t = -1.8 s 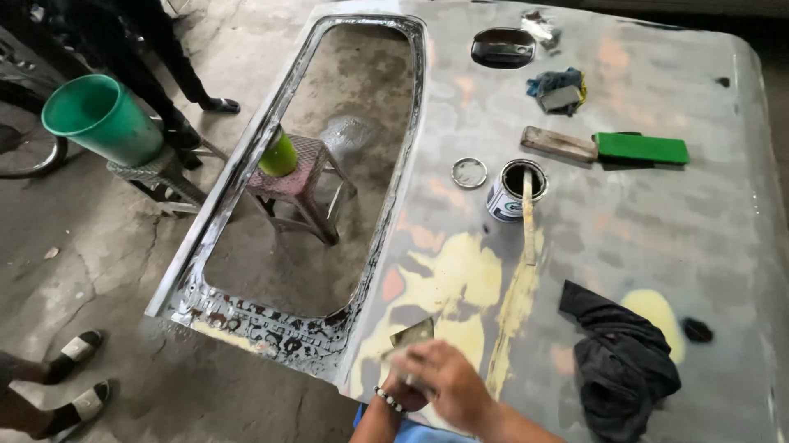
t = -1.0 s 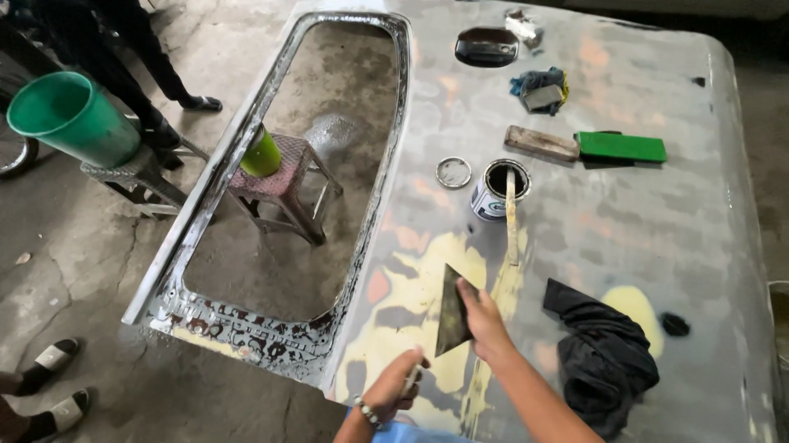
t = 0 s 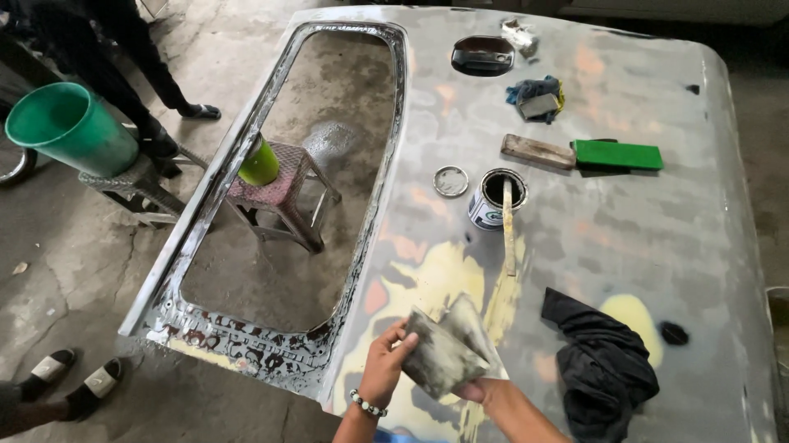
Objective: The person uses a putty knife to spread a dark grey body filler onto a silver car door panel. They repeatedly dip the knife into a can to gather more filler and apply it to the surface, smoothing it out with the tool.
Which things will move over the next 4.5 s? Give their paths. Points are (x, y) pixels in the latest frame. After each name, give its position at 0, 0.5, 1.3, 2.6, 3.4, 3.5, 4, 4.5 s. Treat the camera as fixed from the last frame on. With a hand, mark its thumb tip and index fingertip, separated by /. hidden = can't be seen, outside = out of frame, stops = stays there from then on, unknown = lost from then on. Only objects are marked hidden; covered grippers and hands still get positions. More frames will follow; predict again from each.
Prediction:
dark metal putty scraper: (438, 357) (421, 334) (394, 312) (403, 328) (403, 323) (404, 326) (405, 337) (404, 344)
grey metal putty scraper: (472, 330) (483, 326) (503, 319) hidden hidden hidden hidden hidden
left hand: (413, 336)/(408, 347) (397, 328)/(402, 331) (386, 326)/(382, 331) (374, 313)/(411, 305) (370, 313)/(415, 311) (377, 314)/(417, 308) (383, 322)/(414, 321) (380, 324)/(410, 315)
right hand: (459, 324)/(432, 328) (468, 341)/(425, 348) (494, 357)/(495, 357) (427, 363)/(410, 329) (423, 360)/(408, 328) (417, 366)/(399, 339) (417, 346)/(404, 322) (426, 362)/(411, 325)

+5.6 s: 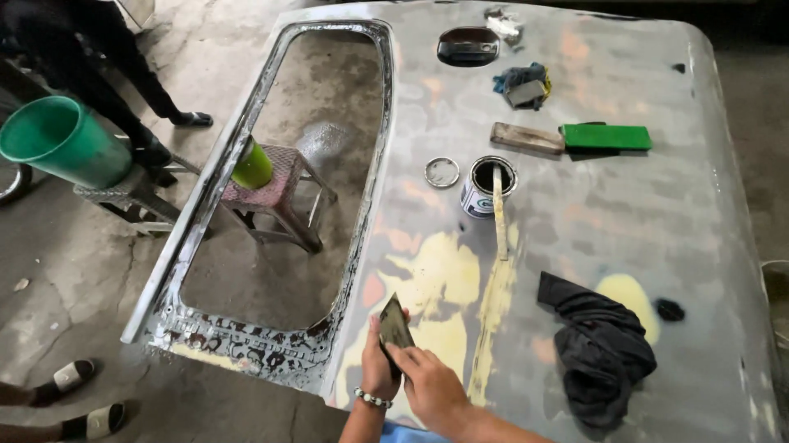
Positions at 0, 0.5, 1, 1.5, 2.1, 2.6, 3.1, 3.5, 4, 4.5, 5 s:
left hand: (370, 318)/(401, 309) (367, 323)/(397, 314) (363, 321)/(394, 310) (368, 322)/(402, 313) (365, 323)/(396, 312) (367, 322)/(399, 313) (365, 320)/(398, 311) (363, 321)/(398, 312) (358, 316)/(402, 307) (354, 323)/(398, 309) (354, 326)/(400, 315)
right hand: (417, 363)/(394, 332) (416, 369)/(393, 338) (411, 383)/(386, 347) (420, 370)/(395, 339) (414, 373)/(393, 340) (412, 379)/(386, 345) (412, 372)/(388, 345) (417, 361)/(396, 341) (410, 371)/(387, 342) (413, 366)/(387, 344) (409, 359)/(392, 334)

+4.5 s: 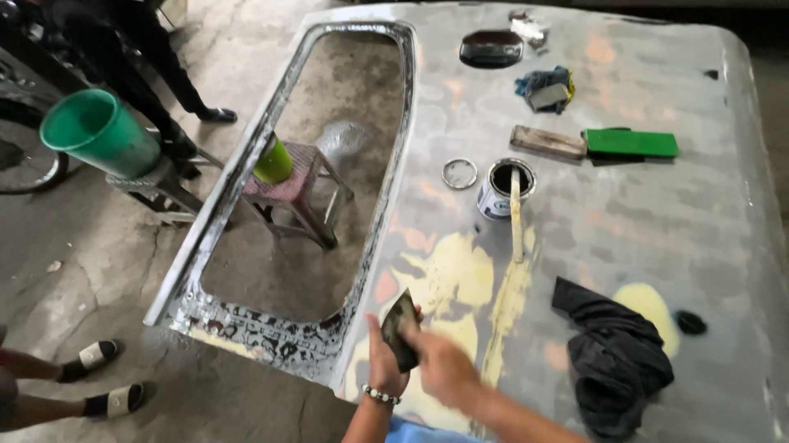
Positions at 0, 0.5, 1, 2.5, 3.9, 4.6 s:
dark metal putty scraper: (401, 330) (399, 332) (404, 343) (399, 346) (393, 351) (393, 338)
grey metal putty scraper: hidden hidden hidden hidden (456, 331) (417, 351)
left hand: (366, 317)/(410, 305) (366, 320)/(411, 311) (379, 324)/(410, 316) (370, 326)/(402, 313) (386, 362)/(381, 363) (398, 365)/(393, 327)
right hand: (423, 362)/(398, 339) (420, 355)/(403, 329) (426, 355)/(411, 325) (432, 381)/(405, 352) (459, 315)/(463, 303) (423, 362)/(424, 347)

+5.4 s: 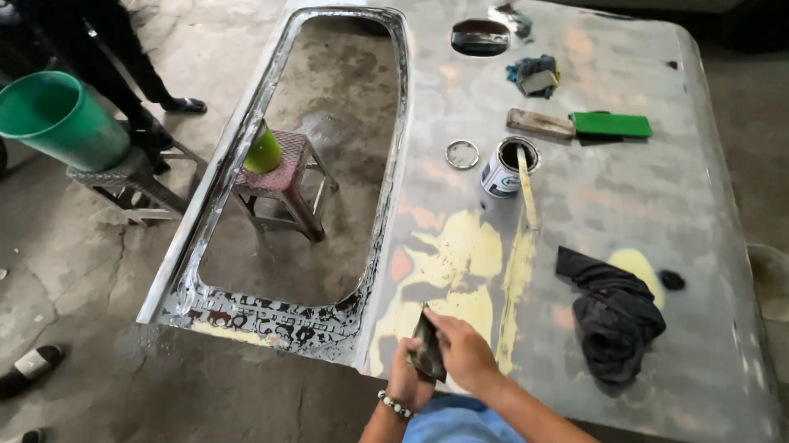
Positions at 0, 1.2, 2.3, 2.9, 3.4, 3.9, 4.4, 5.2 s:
dark metal putty scraper: (427, 347) (428, 293) (405, 302) (395, 313) (393, 308) (387, 297) (389, 313) (384, 308)
left hand: (415, 340)/(435, 327) (429, 304)/(426, 285) (392, 299)/(414, 275) (385, 315)/(402, 285) (379, 310)/(399, 287) (376, 302)/(400, 278) (385, 326)/(387, 306) (355, 293)/(377, 276)
right hand: (439, 339)/(426, 313) (452, 303)/(441, 295) (437, 329)/(417, 304) (433, 334)/(411, 310) (426, 336)/(404, 309) (427, 342)/(401, 315) (423, 334)/(401, 307) (411, 352)/(387, 317)

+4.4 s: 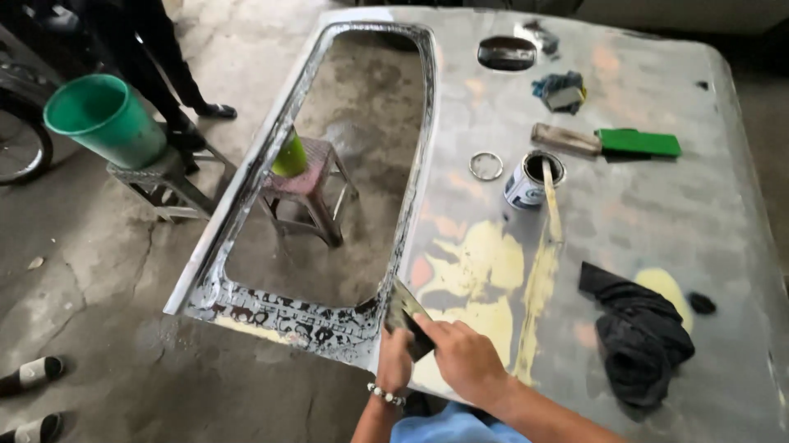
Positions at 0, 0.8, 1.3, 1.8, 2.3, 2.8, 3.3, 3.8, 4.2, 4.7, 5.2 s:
dark metal putty scraper: (407, 317) (405, 310) (408, 320) (405, 325) (406, 319) (401, 326) (404, 331) (406, 323) (419, 337) (432, 344) (432, 323)
left hand: (403, 330)/(406, 311) (378, 293)/(399, 279) (387, 313)/(407, 296) (390, 314)/(407, 298) (379, 304)/(403, 294) (364, 304)/(403, 301) (370, 310)/(406, 303) (372, 311)/(412, 302) (393, 314)/(423, 299) (429, 343)/(431, 301) (422, 310)/(421, 310)
right hand: (441, 339)/(421, 310) (429, 355)/(408, 319) (432, 354)/(410, 324) (434, 355)/(412, 320) (431, 361)/(408, 330) (431, 353)/(409, 321) (422, 350)/(406, 315) (426, 362)/(406, 329) (437, 341)/(419, 311) (449, 338)/(434, 307) (493, 301)/(494, 295)

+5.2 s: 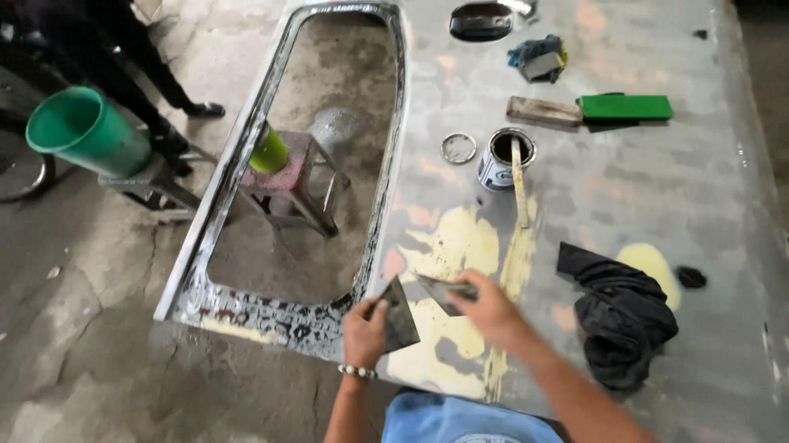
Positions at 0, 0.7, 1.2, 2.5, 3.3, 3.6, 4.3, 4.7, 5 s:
dark metal putty scraper: (397, 316) (439, 343) (398, 342) (302, 334) (311, 355) (326, 395) (389, 441) (413, 390) (448, 354)
grey metal putty scraper: (444, 293) (445, 306) (398, 308) (302, 293) (316, 315) (325, 350) (384, 388) (409, 345) (462, 309)
black cloth rag: (620, 314) (620, 314) (542, 287) (403, 284) (404, 259) (311, 440) (421, 431) (596, 328) (595, 297)
left hand: (385, 305)/(386, 304) (432, 324)/(430, 329) (386, 326)/(386, 334) (278, 316)/(281, 317) (293, 336)/(298, 340) (302, 374)/(307, 377) (361, 407)/(364, 409) (388, 364)/(393, 361) (432, 337)/(436, 332)
right hand: (451, 294)/(453, 286) (474, 309)/(463, 308) (514, 315)/(539, 303) (432, 283)/(426, 263) (429, 284)/(437, 262) outside/(323, 405) (419, 438)/(412, 389) (558, 326)/(565, 309) (475, 320)/(465, 316)

